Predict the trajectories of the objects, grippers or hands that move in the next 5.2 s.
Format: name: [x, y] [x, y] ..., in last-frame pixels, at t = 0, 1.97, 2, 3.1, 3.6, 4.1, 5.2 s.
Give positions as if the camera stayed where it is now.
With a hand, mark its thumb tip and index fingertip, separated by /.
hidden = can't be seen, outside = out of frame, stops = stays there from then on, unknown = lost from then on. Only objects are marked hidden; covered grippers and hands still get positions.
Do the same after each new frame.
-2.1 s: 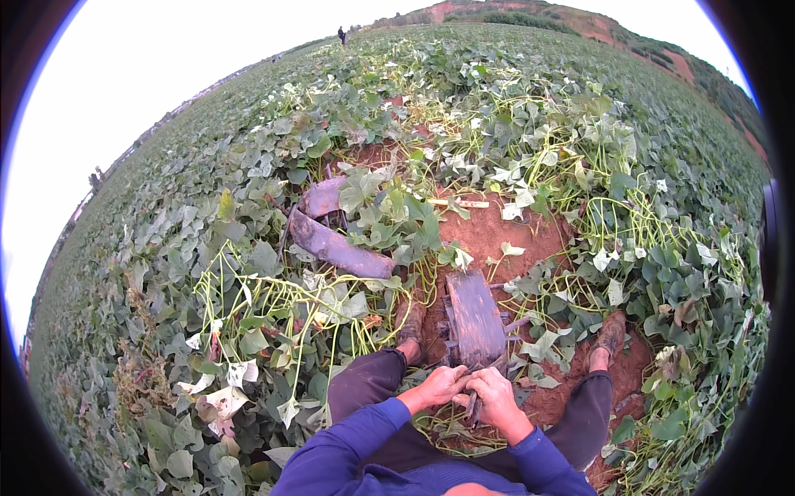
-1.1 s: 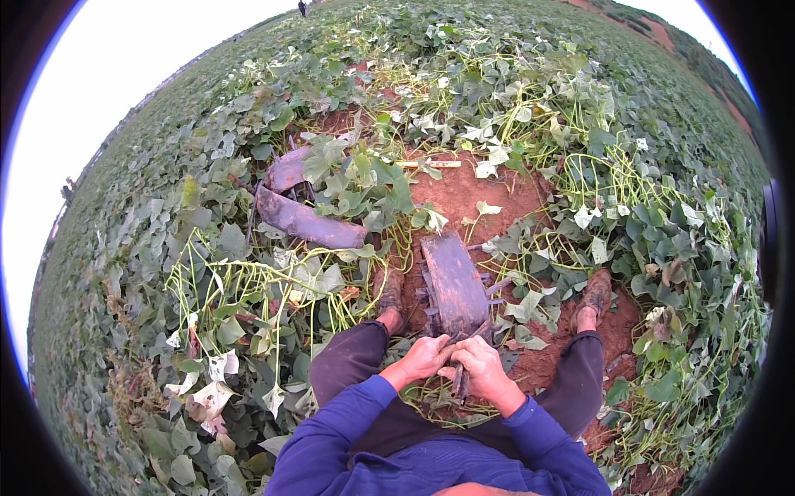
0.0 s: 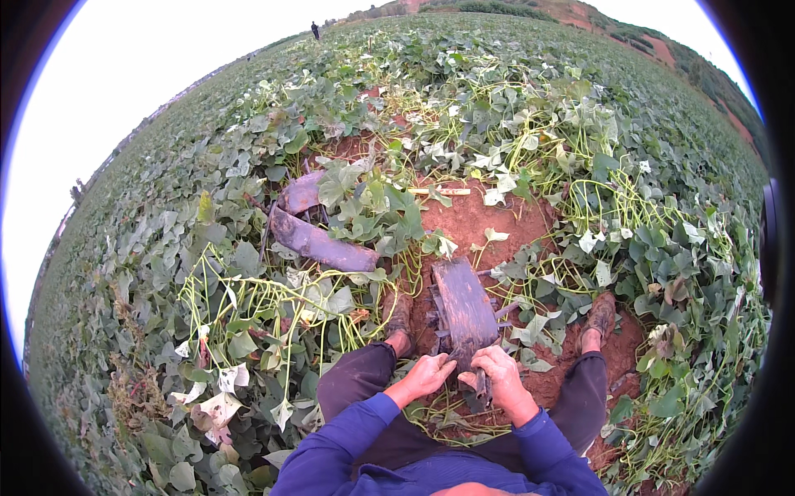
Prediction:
small dark folding knife: [482, 383] [503, 379] [503, 379] [500, 381] [526, 371] [519, 372] [515, 376]
black plastic tie strip: [452, 357] [454, 355] [453, 355] [453, 357] [439, 358] [446, 358] [474, 376]
left hand: [456, 363]/[447, 367] [454, 363]/[443, 368] [454, 363]/[443, 368] [454, 365]/[442, 371] [440, 366]/[433, 370] [446, 367]/[438, 370] [470, 383]/[462, 385]
right hand: [463, 379]/[479, 365] [483, 368]/[496, 361] [483, 368]/[496, 361] [481, 372]/[493, 365] [504, 360]/[517, 356] [499, 360]/[511, 357] [494, 367]/[509, 356]

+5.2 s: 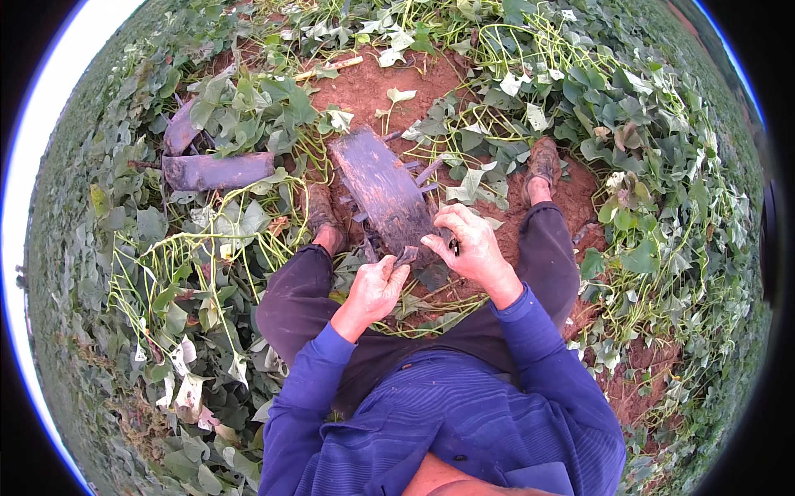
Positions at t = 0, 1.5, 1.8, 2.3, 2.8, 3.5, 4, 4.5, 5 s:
small dark folding knife: [453, 246] [431, 263] [406, 263] [399, 253] [406, 246] [419, 252] [420, 263] [401, 261] [402, 262]
black plastic tie strip: [406, 255] [409, 208] [431, 206] [434, 200] [428, 221] [431, 223] [427, 218] stops
left hand: [404, 266]/[397, 270] [404, 231]/[403, 227] [425, 248]/[420, 221] [422, 242]/[423, 228] [419, 229]/[418, 218] [429, 239]/[426, 217] [432, 244]/[426, 219] [418, 240]/[415, 225] [417, 241]/[419, 227]
right hand: [424, 240]/[439, 224] [415, 256]/[418, 238] [396, 265]/[399, 247] [413, 267]/[392, 229] [433, 244]/[436, 229] [419, 238]/[419, 236] [435, 218]/[424, 220] [428, 212]/[419, 210] [431, 218]/[439, 215]

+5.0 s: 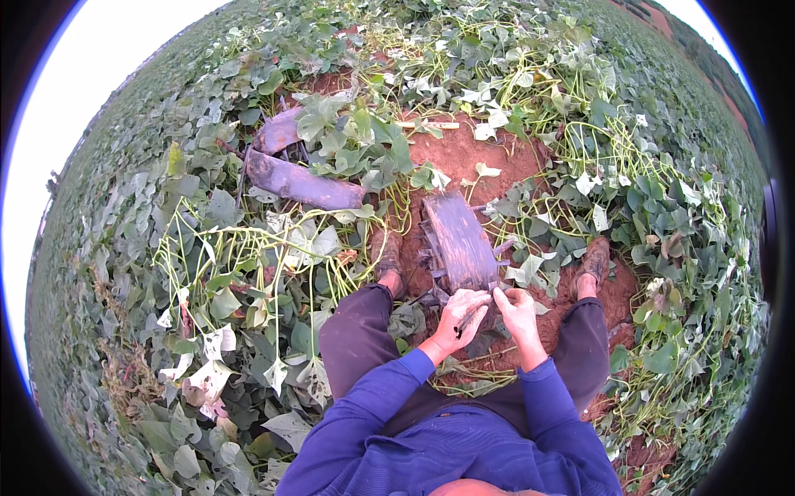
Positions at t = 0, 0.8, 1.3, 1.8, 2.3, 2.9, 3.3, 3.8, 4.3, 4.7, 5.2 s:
small dark folding knife: [465, 324] [462, 319] [472, 338] [447, 333] [441, 313] [450, 305] hidden hidden hidden hidden hidden
black plastic tie strip: [492, 289] [489, 294] [492, 297] [472, 298] [457, 298] [475, 290] [481, 283] [477, 282] [473, 295] [455, 287] [493, 286]
left hand: [482, 309]/[488, 297] [485, 310]/[487, 299] [488, 326]/[490, 320] [462, 327]/[456, 331] [457, 308]/[452, 324] [464, 296]/[454, 318] [471, 285]/[462, 309] [472, 283]/[461, 305] [470, 288]/[459, 308] [471, 291]/[464, 311] [474, 282]/[463, 309]
right hand: [496, 291]/[502, 290] [493, 291]/[496, 292] [498, 281]/[503, 286] [500, 255]/[505, 262] [477, 262]/[478, 273] [538, 224]/[523, 237] [532, 221]/[523, 246] [491, 258]/[490, 264] [494, 258]/[492, 275] [461, 277]/[459, 282] [539, 235]/[534, 247]

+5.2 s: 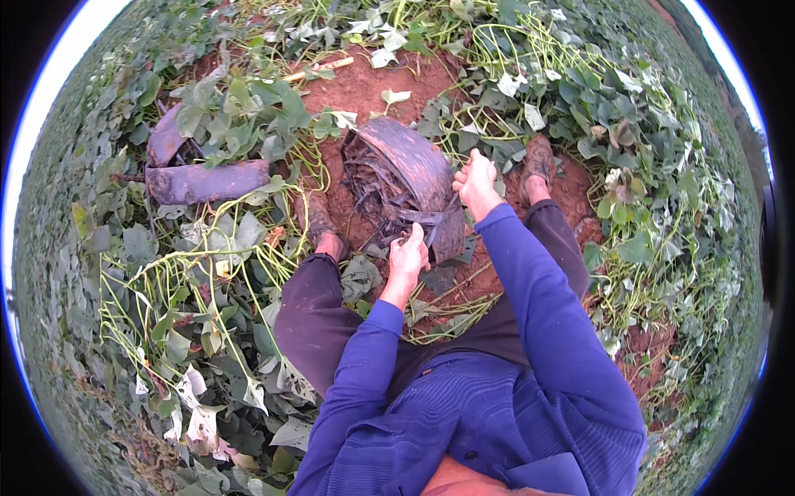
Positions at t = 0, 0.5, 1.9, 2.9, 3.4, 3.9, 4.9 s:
black plastic tie strip: [437, 217] [424, 228] [424, 230] [436, 233] [422, 245] stops
left hand: [415, 220]/[412, 253] [396, 239]/[395, 271] [429, 251]/[419, 227] [434, 246]/[436, 237] [436, 250]/[433, 245] [429, 232]/[433, 230] [424, 248]/[430, 230]
right hand: [474, 149]/[472, 164] [459, 157]/[460, 168] [416, 235]/[425, 229] [427, 252]/[425, 249] [410, 265]/[415, 226] [433, 254]/[433, 245] [423, 251]/[417, 231]

